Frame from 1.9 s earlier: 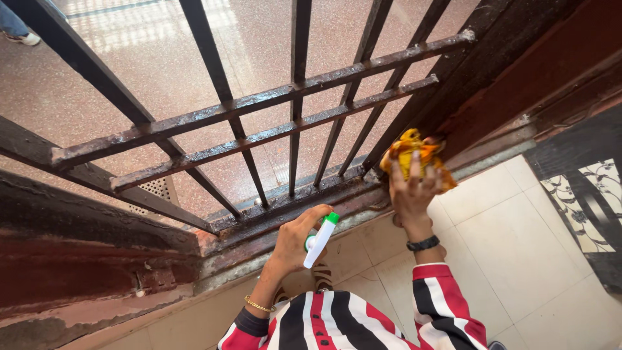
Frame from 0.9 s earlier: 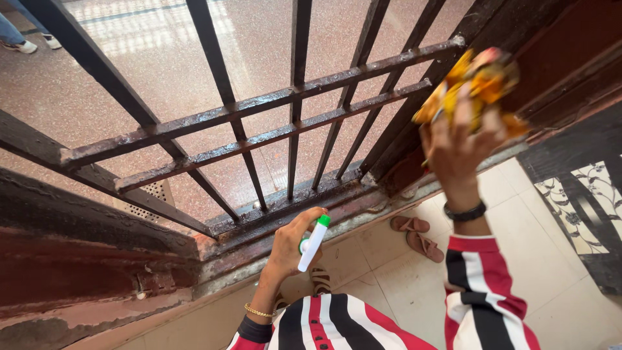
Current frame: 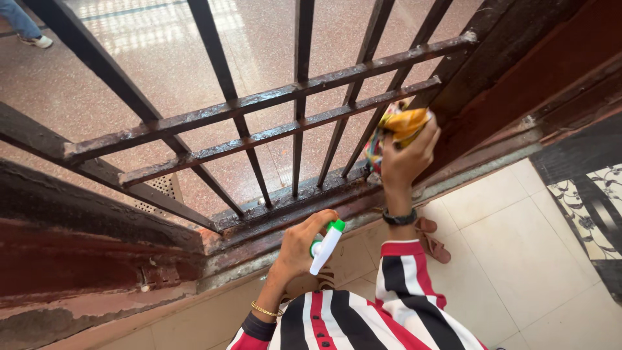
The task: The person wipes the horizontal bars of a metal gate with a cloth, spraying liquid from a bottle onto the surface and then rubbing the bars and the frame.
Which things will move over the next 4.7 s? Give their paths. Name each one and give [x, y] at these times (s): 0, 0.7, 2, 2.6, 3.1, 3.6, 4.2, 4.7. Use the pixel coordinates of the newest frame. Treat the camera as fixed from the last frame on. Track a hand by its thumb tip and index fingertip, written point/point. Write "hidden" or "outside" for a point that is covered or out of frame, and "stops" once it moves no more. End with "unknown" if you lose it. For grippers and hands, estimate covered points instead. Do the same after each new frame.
white spray bottle with green nozzle: [325, 247] [328, 242] [322, 229] [316, 235] [321, 233] [323, 240] stops
yellow multicolored cloth: [398, 131] [389, 146] [398, 201] [369, 124] [354, 171] [430, 113] [385, 172] [394, 123]
left hand: [330, 246]/[334, 216] [334, 248]/[337, 213] [327, 231]/[329, 204] [323, 235]/[322, 204] [327, 237]/[328, 204] [330, 241]/[329, 208] [331, 245]/[331, 212] [332, 246]/[331, 211]
right hand: [388, 130]/[428, 113] [389, 135]/[422, 109] [397, 201]/[421, 180] [357, 138]/[400, 128] [356, 180]/[371, 158] [409, 120]/[466, 117] [382, 173]/[406, 157] [372, 127]/[417, 119]

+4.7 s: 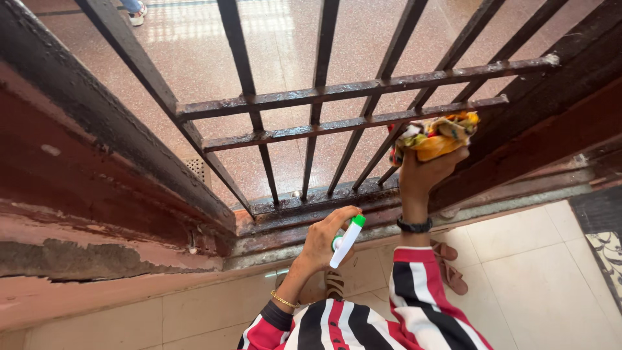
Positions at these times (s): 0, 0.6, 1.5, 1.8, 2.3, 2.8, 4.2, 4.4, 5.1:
yellow multicolored cloth: [434, 137] [408, 178] [360, 184] [380, 176] [392, 145] [356, 184] [372, 162] [362, 186] [379, 159]
left hand: [352, 245]/[357, 211] [355, 243]/[359, 212] [352, 243]/[356, 207] [349, 242]/[352, 206] [350, 244]/[352, 208] [351, 242]/[355, 208] [347, 230]/[347, 199] [347, 230]/[346, 200] [346, 228]/[336, 203]
right hand: [411, 137]/[458, 137] [399, 178]/[430, 165] [359, 191]/[377, 172] [373, 183]/[397, 163] [377, 155]/[415, 141] [356, 200]/[376, 172] [368, 166]/[388, 151] [364, 198]/[372, 177] [363, 161]/[401, 135]

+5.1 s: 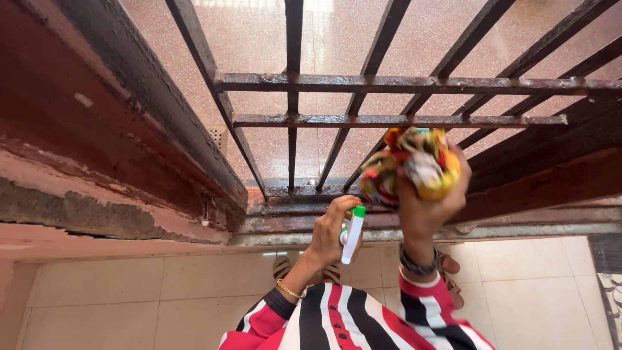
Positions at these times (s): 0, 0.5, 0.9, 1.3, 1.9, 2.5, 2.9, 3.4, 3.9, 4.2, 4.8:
white spray bottle with green nozzle: [351, 234] [349, 241] [344, 246] [349, 251] [285, 244] [275, 247] [274, 251] [273, 249] [261, 248] [266, 241] [253, 272]
yellow multicolored cloth: [413, 165] [368, 175] [367, 187] [393, 148] [352, 185] [354, 179] [367, 173] [317, 181] [331, 162] [327, 173] [221, 148]
left hand: [359, 229]/[355, 202] [357, 237]/[354, 209] [353, 240]/[351, 212] [355, 244]/[354, 217] [295, 231]/[288, 207] [287, 234]/[277, 209] [286, 239]/[277, 215] [285, 238]/[276, 212] [277, 239]/[272, 211] [280, 232]/[273, 203] [268, 259]/[252, 225]
right hand: [396, 165]/[443, 144] [352, 173]/[384, 154] [356, 190]/[378, 170] [366, 144]/[404, 134] [342, 185]/[369, 168] [338, 177]/[368, 165] [334, 175]/[386, 158] [302, 180]/[333, 162] [311, 163]/[345, 147] [310, 174]/[341, 153] [233, 162]/[225, 155]

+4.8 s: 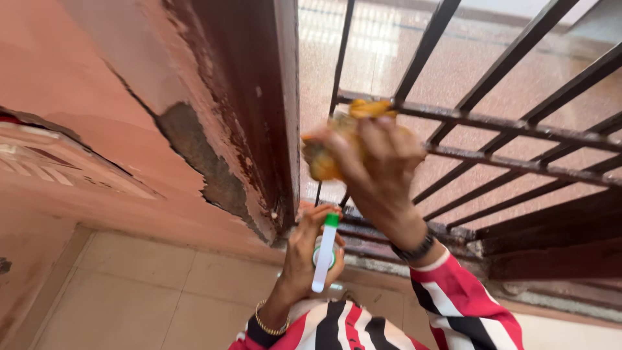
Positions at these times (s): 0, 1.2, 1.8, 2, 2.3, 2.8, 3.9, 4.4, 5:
white spray bottle with green nozzle: [325, 254] [328, 257] [377, 250] [391, 246] [418, 262] [370, 263] [342, 268] [328, 272] [369, 272]
yellow multicolored cloth: [345, 139] [367, 159] [565, 251] [592, 282] [609, 294] [557, 189] [515, 186] [389, 153] [577, 209]
left hand: [338, 248]/[337, 213] [343, 256]/[344, 218] [386, 250]/[400, 219] [400, 253]/[418, 222] [420, 271]/[437, 238] [382, 263]/[395, 235] [351, 269]/[361, 237] [337, 271]/[345, 240] [377, 277]/[398, 248]
right hand: [343, 155]/[355, 143] [355, 155]/[363, 150] [548, 247]/[583, 249] [578, 277]/[615, 283] [591, 284]/outside [528, 179]/[570, 175] [477, 175]/[511, 168] [368, 146]/[380, 135] [569, 198]/[606, 194]

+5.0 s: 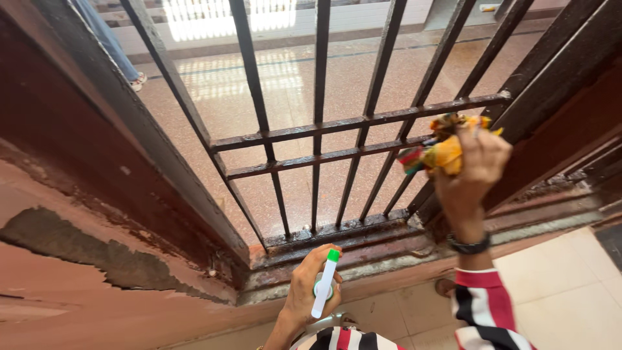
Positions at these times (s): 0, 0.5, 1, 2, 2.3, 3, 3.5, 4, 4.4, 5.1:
white spray bottle with green nozzle: [325, 284] [377, 254] [368, 243] [345, 264] [341, 262] [340, 272] stops
yellow multicolored cloth: [448, 147] [470, 156] [512, 148] [478, 137] [449, 146] [434, 149] [468, 144] [459, 145] [451, 138] [235, 179]
left hand: [335, 284]/[338, 250] [381, 258]/[391, 229] [376, 245]/[379, 220] [350, 261]/[352, 236] [348, 258]/[348, 233] [346, 266]/[345, 239] [345, 269]/[343, 241] [345, 270]/[344, 243] [347, 272]/[346, 245] [350, 270]/[346, 245]
right hand: [439, 141]/[458, 126] [454, 163]/[479, 144] [510, 146]/[538, 133] [448, 146]/[465, 141] [437, 140]/[455, 124] [427, 151]/[441, 138] [465, 142]/[482, 131] [464, 144]/[481, 130] [446, 131]/[463, 123] [225, 206]/[225, 198]

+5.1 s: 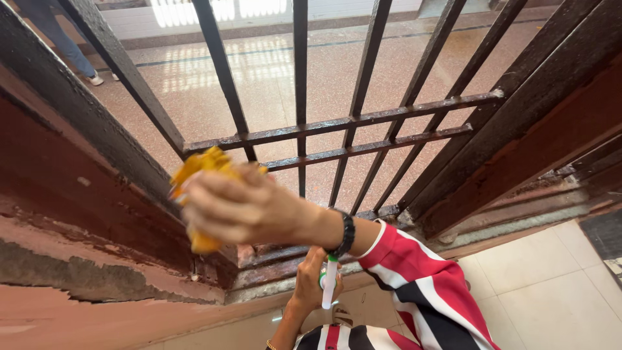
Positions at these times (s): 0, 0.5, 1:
yellow multicolored cloth: [209, 190] [357, 159] [499, 138]
right hand: [199, 218]/[198, 210] [355, 160]/[367, 149] [482, 132]/[510, 120]

